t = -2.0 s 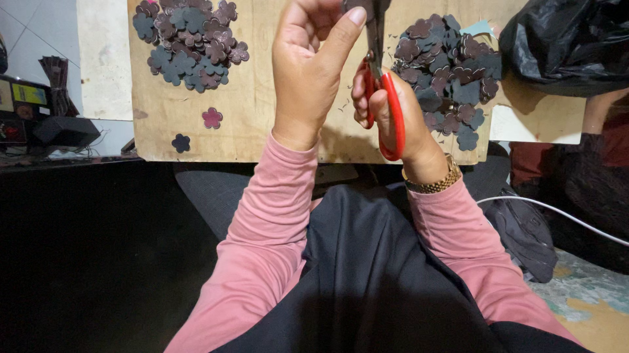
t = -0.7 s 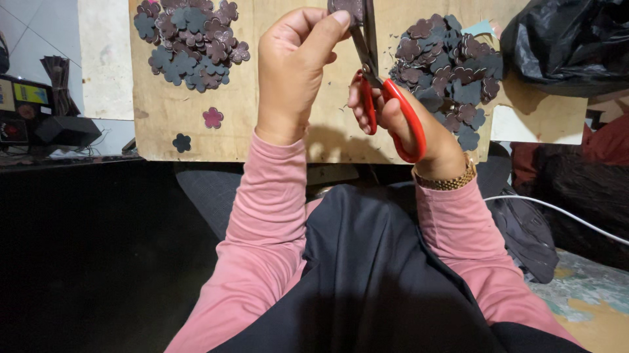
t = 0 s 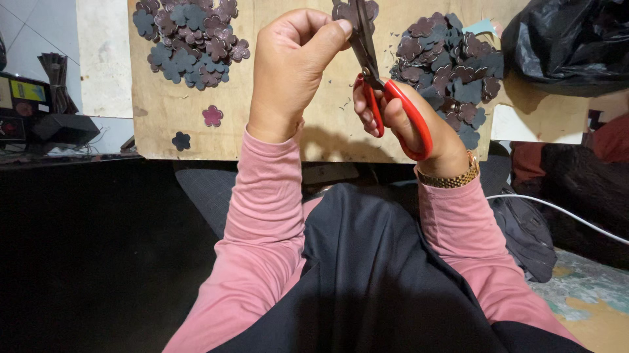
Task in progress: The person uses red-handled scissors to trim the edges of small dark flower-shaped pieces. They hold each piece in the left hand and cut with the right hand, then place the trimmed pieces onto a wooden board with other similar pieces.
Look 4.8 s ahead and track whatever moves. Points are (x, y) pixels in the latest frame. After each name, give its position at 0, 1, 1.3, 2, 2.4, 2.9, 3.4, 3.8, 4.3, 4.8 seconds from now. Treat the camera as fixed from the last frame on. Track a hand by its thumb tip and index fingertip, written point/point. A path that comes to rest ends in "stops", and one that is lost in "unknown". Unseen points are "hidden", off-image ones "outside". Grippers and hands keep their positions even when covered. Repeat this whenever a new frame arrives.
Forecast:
red-handled scissors: (372, 78) (369, 75) (382, 68) (450, 35) (463, 43) (399, 50) (384, 65) (373, 72) stops
dark brown flower-shaped piece: (354, 13) (355, 12) (347, 2) (383, 23) (363, 13) (358, 10) (359, 10) (354, 10) (365, 12) (365, 14)
left hand: (343, 25)/(343, 33) (347, 25)/(344, 34) (339, 12)/(343, 11) (375, 34)/(377, 32) (358, 18)/(364, 21) (352, 18)/(356, 10) (340, 14)/(348, 3) (342, 13)/(345, 2) (352, 22)/(346, 10) (355, 25)/(347, 12)
right hand: (400, 105)/(354, 96) (382, 101)/(356, 106) (396, 102)/(365, 94) (388, 45)/(407, 33) (390, 50)/(414, 40) (366, 79)/(371, 73) (374, 87)/(355, 85) (358, 96)/(349, 89) (364, 100)/(350, 89) (370, 93)/(358, 94)

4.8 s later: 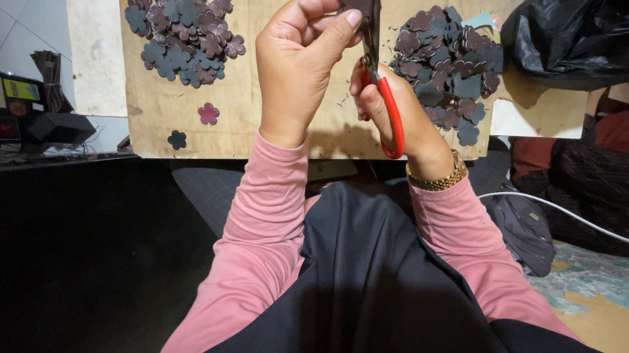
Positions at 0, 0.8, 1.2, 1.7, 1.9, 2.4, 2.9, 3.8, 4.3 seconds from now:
red-handled scissors: (371, 68) (375, 68) (370, 73) (368, 83) (369, 84) (369, 82) (369, 78) (446, 37) (451, 37)
dark brown flower-shaped piece: (360, 9) (364, 9) (351, 6) (350, 16) (350, 19) (350, 18) (355, 18) (373, 30) (368, 20)
left hand: (350, 20)/(342, 8) (358, 22)/(353, 18) (343, 13)/(349, 22) (336, 32)/(334, 44) (335, 34)/(333, 46) (335, 32)/(333, 44) (341, 31)/(339, 42) (368, 38)/(370, 34) (358, 27)/(360, 20)
right hand: (366, 89)/(354, 91) (374, 89)/(357, 94) (381, 94)/(350, 102) (373, 105)/(358, 108) (372, 107)/(359, 107) (371, 103)/(359, 108) (372, 100)/(361, 108) (376, 57)/(398, 41) (385, 51)/(397, 48)

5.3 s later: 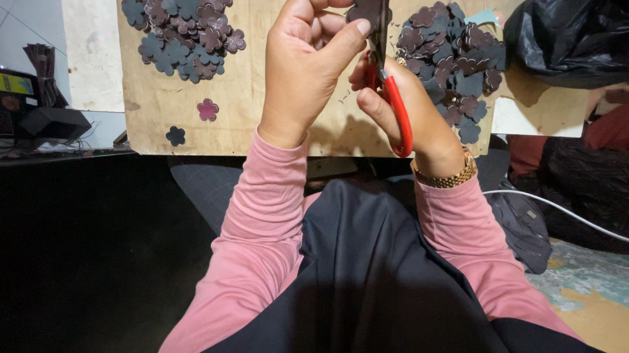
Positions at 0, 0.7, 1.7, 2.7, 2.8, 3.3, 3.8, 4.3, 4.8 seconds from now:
red-handled scissors: (379, 67) (380, 64) (482, 38) (408, 51) (401, 54) (375, 70) (377, 71) (376, 75) (380, 76)
left hand: (359, 26)/(349, 3) (360, 24)/(352, 7) (360, 23)/(366, 17) (349, 17)/(344, 13) (345, 15)/(340, 11) (338, 16)/(338, 11) (353, 25)/(346, 12) (357, 29)/(342, 16) (362, 31)/(342, 13)
right hand: (358, 97)/(357, 81) (380, 94)/(359, 88) (413, 43)/(428, 37) (378, 70)/(375, 63) (374, 75)/(369, 68) (355, 94)/(348, 84) (362, 95)/(349, 92) (359, 103)/(348, 90) (358, 104)/(353, 79)

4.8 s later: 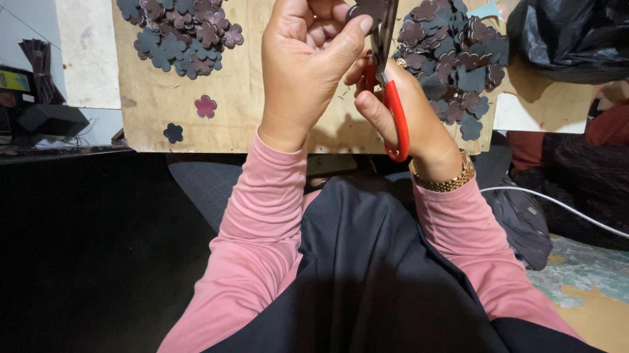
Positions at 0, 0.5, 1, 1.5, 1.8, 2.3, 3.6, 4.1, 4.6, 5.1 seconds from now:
red-handled scissors: (380, 71) (382, 70) (383, 65) (383, 68) (381, 71) (381, 71) (381, 69) (475, 39) (473, 32) (475, 29)
dark brown flower-shaped piece: (370, 12) (375, 18) (377, 14) (367, 7) (365, 10) (371, 14) (370, 16) (388, 13) (392, 14) (378, 23)
left hand: (362, 24)/(342, 6) (365, 30)/(349, 12) (368, 27)/(355, 10) (356, 11)/(360, 21) (354, 24)/(353, 32) (358, 27)/(356, 35) (363, 28)/(362, 31) (379, 32)/(376, 31) (381, 27)/(376, 34) (373, 38)/(367, 39)
right hand: (358, 100)/(353, 75) (364, 100)/(355, 75) (379, 88)/(360, 81) (383, 95)/(354, 90) (383, 98)/(355, 95) (381, 99)/(359, 99) (362, 104)/(365, 90) (399, 46)/(417, 40) (404, 36)/(431, 29) (410, 36)/(424, 26)

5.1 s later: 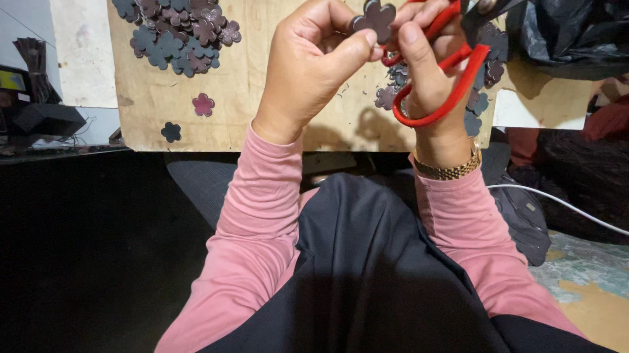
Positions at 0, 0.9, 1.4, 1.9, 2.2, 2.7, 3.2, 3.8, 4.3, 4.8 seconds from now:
red-handled scissors: (472, 25) (403, 43) (374, 66) (375, 66) (376, 65) (376, 64) (376, 57) (367, 68) stops
dark brown flower-shaped piece: (374, 21) (368, 8) (366, 11) (369, 10) (370, 10) (370, 8) (368, 2) (349, 8) (351, 12) (354, 10)
left hand: (370, 36)/(363, 36) (350, 17)/(352, 5) (356, 19)/(348, 1) (358, 19)/(350, 5) (356, 20)/(350, 6) (356, 15)/(348, 9) (353, 8)/(354, 8) (332, 15)/(334, 25) (333, 21)/(336, 28) (339, 20)/(341, 28)
right hand: (406, 33)/(420, 23) (359, 72)/(370, 53) (343, 97)/(347, 82) (348, 93)/(353, 77) (358, 96)/(354, 86) (375, 91)/(355, 86) (341, 96)/(354, 69) (371, 96)/(344, 91) (370, 95)/(347, 90) (375, 94)/(351, 100)

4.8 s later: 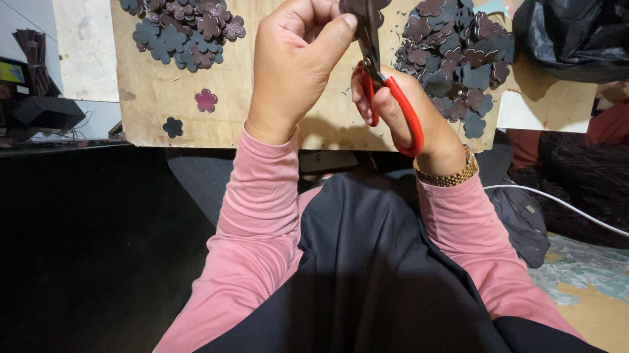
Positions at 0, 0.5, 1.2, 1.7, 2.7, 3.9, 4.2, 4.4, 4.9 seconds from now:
red-handled scissors: (374, 71) (377, 68) (470, 28) (486, 25) (433, 37) (383, 73) (384, 71) (383, 69) (381, 75)
dark brown flower-shaped piece: (364, 9) (349, 4) (393, 18) (383, 3) (375, 9) (367, 17) (372, 18) (373, 17) (368, 15)
left hand: (348, 18)/(350, 27) (346, 10)/(348, 13) (387, 30)/(387, 24) (373, 17)/(372, 17) (368, 26)/outside (357, 23)/outside (361, 28)/outside (363, 26)/outside (356, 20)/(360, 24)
right hand: (384, 95)/(357, 100) (385, 96)/(360, 93) (398, 41)/(416, 30) (416, 35)/(427, 28) (387, 65)/(394, 40) (361, 107)/(357, 89) (363, 102)/(362, 88) (368, 89)/(363, 88) (379, 103)/(356, 96)

